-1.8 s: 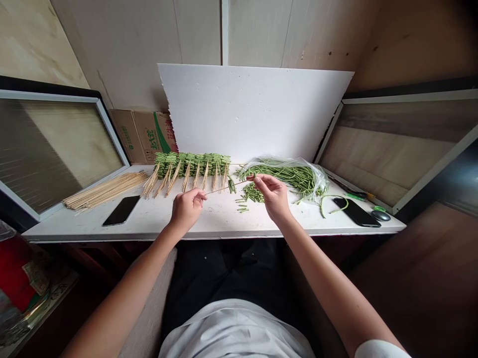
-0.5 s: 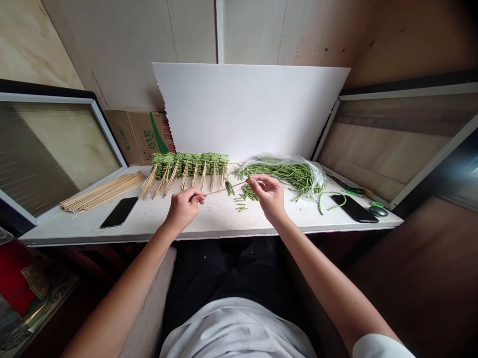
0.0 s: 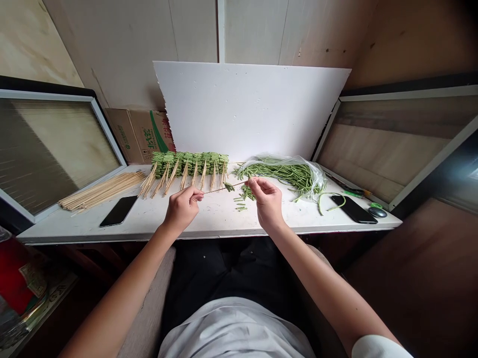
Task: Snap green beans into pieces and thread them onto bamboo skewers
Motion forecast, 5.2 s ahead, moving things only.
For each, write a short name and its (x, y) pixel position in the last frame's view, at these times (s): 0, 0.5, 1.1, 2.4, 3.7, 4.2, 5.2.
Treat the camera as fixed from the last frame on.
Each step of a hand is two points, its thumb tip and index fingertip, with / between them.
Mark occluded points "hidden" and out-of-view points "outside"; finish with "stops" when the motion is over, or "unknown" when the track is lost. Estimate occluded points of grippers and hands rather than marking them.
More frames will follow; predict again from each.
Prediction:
bamboo skewer with green bean pieces: (217, 190) (216, 190) (216, 193) (205, 187) (218, 187) stops
short green bean piece: (248, 181) (245, 182) (235, 190) (225, 180) (234, 183) stops
short green bean piece: hidden hidden hidden (240, 200) (254, 178) (251, 179) (249, 179)
right hand: (250, 179)/(248, 182) (245, 183)/(245, 184) (236, 191)/(236, 191) (240, 198)/(237, 200) (256, 175)/(253, 177) (253, 178)/(251, 179) (250, 180)/(250, 179)

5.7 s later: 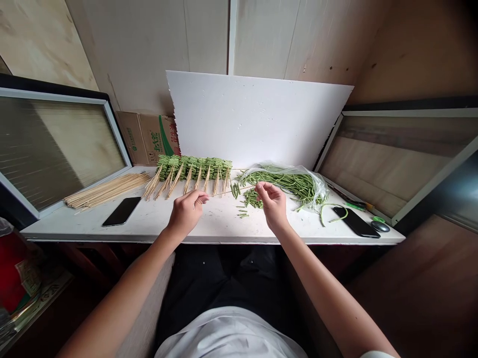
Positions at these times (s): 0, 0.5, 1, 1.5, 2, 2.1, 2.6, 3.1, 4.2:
short green bean piece: (257, 186) (254, 186) (258, 182) (255, 185) (253, 185) (252, 185) (250, 187) (248, 190) (233, 185)
right hand: (257, 184)/(256, 186) (254, 189)/(253, 186) (258, 185)/(259, 181) (254, 188)/(255, 185) (252, 189)/(252, 186) (251, 189)/(252, 187) (249, 191)/(250, 189) (246, 192)/(249, 193) (243, 196)/(241, 194)

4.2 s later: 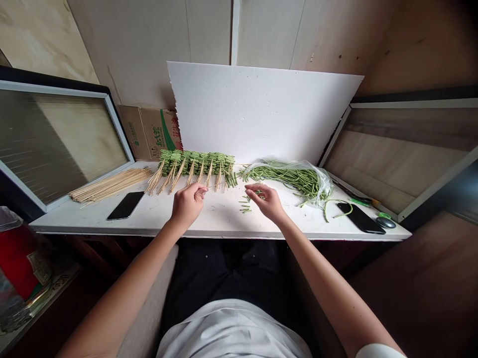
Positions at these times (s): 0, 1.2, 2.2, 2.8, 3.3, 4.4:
bamboo skewer with green bean pieces: (217, 186) (223, 185) (223, 188) (224, 188) (226, 191) (221, 188)
short green bean piece: hidden (256, 179) (260, 178) (261, 179) (260, 180) (241, 183)
left hand: (198, 192)/(206, 192) (205, 189)/(210, 192) (202, 193)/(210, 195) (202, 194)/(210, 195) (206, 196)/(213, 198) (204, 192)/(210, 195)
right hand: (246, 191)/(244, 189) (265, 177)/(259, 176) (261, 179)/(258, 179) (263, 178)/(261, 178) (260, 180)/(259, 181) (247, 190)/(244, 186)

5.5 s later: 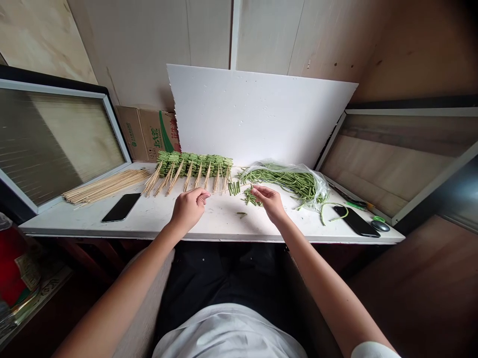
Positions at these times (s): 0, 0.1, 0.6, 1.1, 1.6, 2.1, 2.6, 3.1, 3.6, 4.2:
short green bean piece: (252, 188) (254, 186) (252, 186) (252, 186) (253, 186) (252, 187) (252, 188) (250, 189) (247, 193) (241, 186)
left hand: (204, 194)/(209, 198) (205, 194)/(209, 198) (205, 196)/(210, 199) (206, 196)/(210, 200) (203, 198)/(210, 200) (201, 200)/(209, 200) (199, 199)/(207, 200) (196, 202)/(206, 202) (201, 200)/(208, 203) (202, 198)/(209, 200)
right hand: (252, 190)/(252, 187) (256, 187)/(254, 185) (258, 183)/(254, 184) (256, 185)/(254, 184) (256, 186)/(254, 187) (253, 188)/(251, 188) (252, 189)/(253, 189) (250, 189)/(251, 191) (247, 192)/(249, 195) (244, 193)/(241, 191)

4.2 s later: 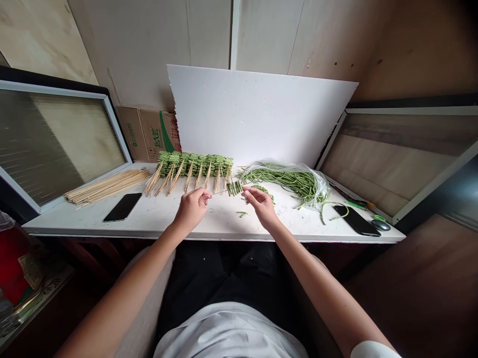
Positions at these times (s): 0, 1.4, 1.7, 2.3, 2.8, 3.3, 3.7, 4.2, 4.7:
right hand: (245, 192)/(241, 190) (256, 185)/(253, 182) (254, 186)/(253, 183) (254, 186)/(253, 184) (253, 187)/(253, 184) (252, 188)/(252, 187) (251, 189)/(252, 188) stops

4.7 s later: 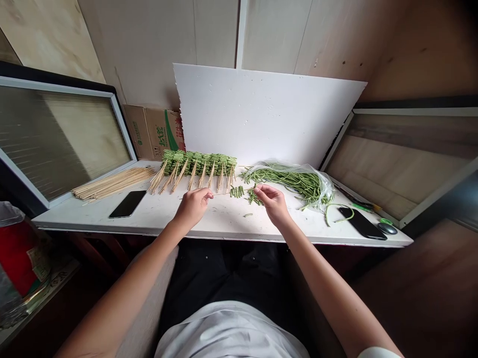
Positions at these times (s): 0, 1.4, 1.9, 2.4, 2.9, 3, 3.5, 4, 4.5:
short green bean piece: (255, 187) (255, 187) (251, 193) (249, 192) (243, 195) (243, 194) (242, 191) (240, 184) (243, 184)
short green bean piece: (248, 215) (248, 215) (248, 215) (248, 215) (248, 215) (248, 215) (248, 215) (248, 216) (250, 196)
right hand: (255, 190)/(255, 191) (253, 189)/(254, 190) (252, 189)/(250, 192) (249, 192)/(248, 194) (248, 193)/(247, 195) (246, 194)/(246, 197) (245, 192)/(242, 196) (247, 216)/(247, 218) (250, 194)/(250, 195)

